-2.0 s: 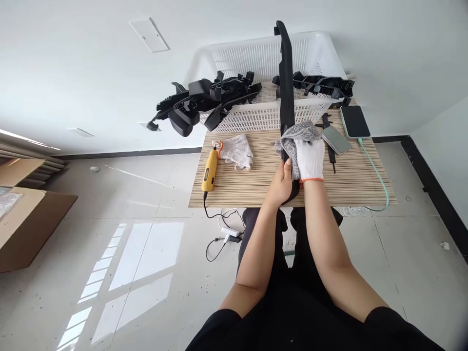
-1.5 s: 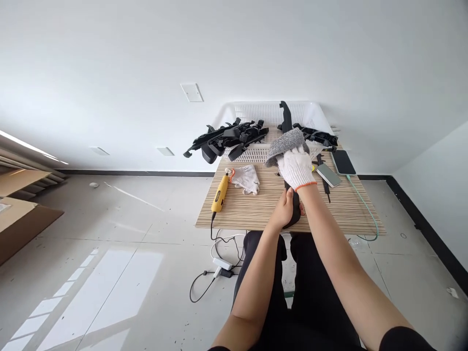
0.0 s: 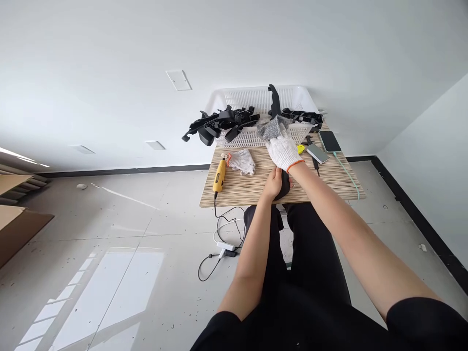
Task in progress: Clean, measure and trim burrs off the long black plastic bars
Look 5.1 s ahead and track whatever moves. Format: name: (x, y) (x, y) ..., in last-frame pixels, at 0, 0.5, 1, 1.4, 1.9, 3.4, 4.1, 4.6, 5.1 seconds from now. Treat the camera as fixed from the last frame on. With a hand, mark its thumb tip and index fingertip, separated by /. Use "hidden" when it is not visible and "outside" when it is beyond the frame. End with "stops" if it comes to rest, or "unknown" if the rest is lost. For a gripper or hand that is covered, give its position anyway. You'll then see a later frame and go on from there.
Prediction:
long black plastic bar: (279, 141) (275, 141) (274, 143) (274, 142) (273, 137) (268, 134) (275, 139) (273, 136) (273, 135)
grey cleaning cloth: (273, 129) (286, 167) (301, 158) (293, 162) (284, 167) stops
left hand: (283, 162)/(286, 172) (284, 166)/(286, 173) (280, 163)/(282, 173) (281, 162)/(283, 171) (286, 174)/(287, 169) (285, 170)/(278, 170) (288, 175)/(285, 168) stops
right hand: (268, 142)/(269, 141) (284, 145)/(286, 136) (297, 146)/(303, 138) (279, 144)/(280, 141) (269, 162)/(279, 141) (314, 154)/(311, 150) (304, 156)/(308, 148) (299, 161)/(305, 157) unknown

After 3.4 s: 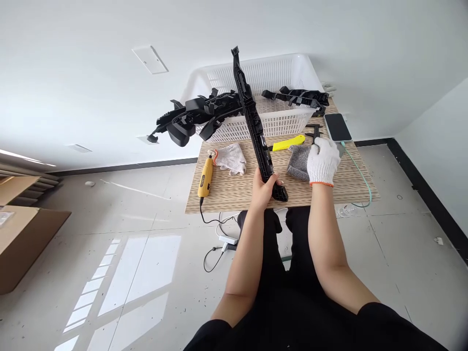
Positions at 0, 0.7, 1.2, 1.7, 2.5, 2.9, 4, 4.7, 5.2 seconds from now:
long black plastic bar: (255, 127) (266, 132) (262, 128) (262, 127) (262, 125) (265, 129) stops
black caliper: (316, 141) (312, 143) (303, 149) (303, 150) (303, 151) (311, 161) (307, 157) (302, 157) (276, 111)
grey-green rectangular slab: (339, 149) (339, 149) (339, 149) (339, 149) (339, 149) (349, 167) (325, 149) stops
yellow utility knife: (288, 143) (288, 143) (288, 143) (287, 147) (285, 153) stops
right hand: (317, 147)/(314, 141) (305, 149)/(310, 139) (299, 156)/(306, 150) unknown

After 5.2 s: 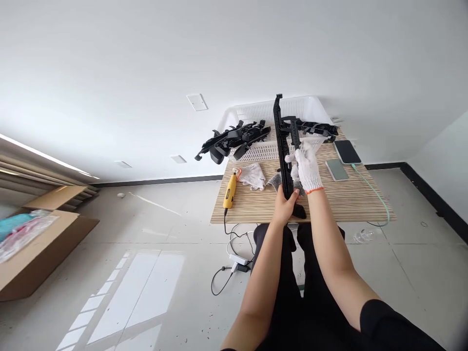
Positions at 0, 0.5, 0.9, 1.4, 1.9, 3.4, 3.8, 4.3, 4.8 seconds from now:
long black plastic bar: (283, 153) (283, 149) (285, 149) (286, 150) (281, 143) (283, 146) stops
black caliper: (295, 138) (298, 143) (299, 143) (300, 144) (309, 143) (306, 190) (309, 188) (309, 185) (313, 182)
left hand: (298, 188)/(292, 189) (297, 188)/(292, 190) (297, 189)/(292, 190) (296, 193)/(294, 190) (291, 192)/(290, 182) stops
right hand: (296, 149)/(298, 145) (298, 155)/(302, 154) (299, 154)/(300, 150) (300, 155)/(302, 146) (302, 164)/(308, 143) (296, 198)/(307, 195) (303, 194)/(309, 197) (306, 195)/(312, 195) (311, 192)/(312, 191)

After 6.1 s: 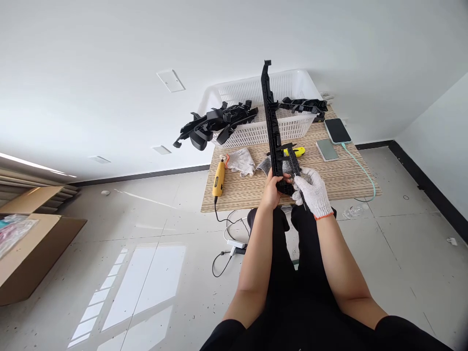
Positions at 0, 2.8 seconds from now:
long black plastic bar: (273, 127) (333, 51)
left hand: (283, 178)/(283, 169) (253, 170)/(259, 171)
right hand: (295, 176)/(298, 172) (332, 50)/(320, 49)

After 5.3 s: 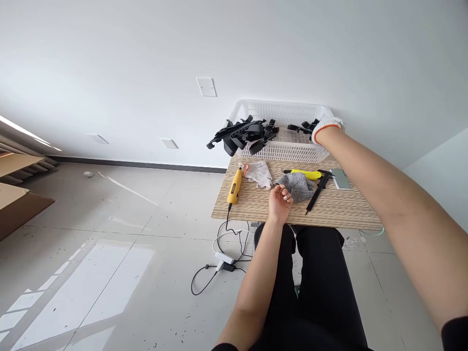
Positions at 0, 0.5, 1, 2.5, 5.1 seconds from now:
long black plastic bar: hidden hidden (342, 137) hidden (332, 140)
long black plastic bar: (301, 129) (301, 129) (315, 138) stops
left hand: (280, 186)/(281, 188) (296, 183)/(296, 185) (325, 146)/(323, 144) (306, 140)/(307, 145) (260, 120)/(258, 116)

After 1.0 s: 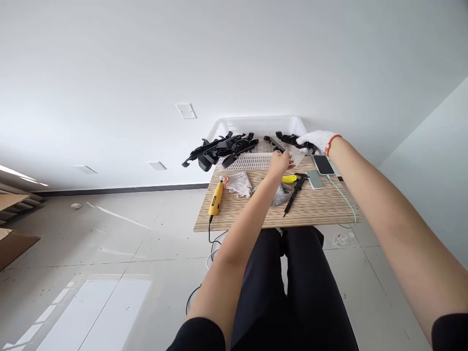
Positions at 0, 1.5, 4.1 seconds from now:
left hand: (290, 152)/(288, 150) (274, 148)/(275, 153) (226, 137)/(225, 134)

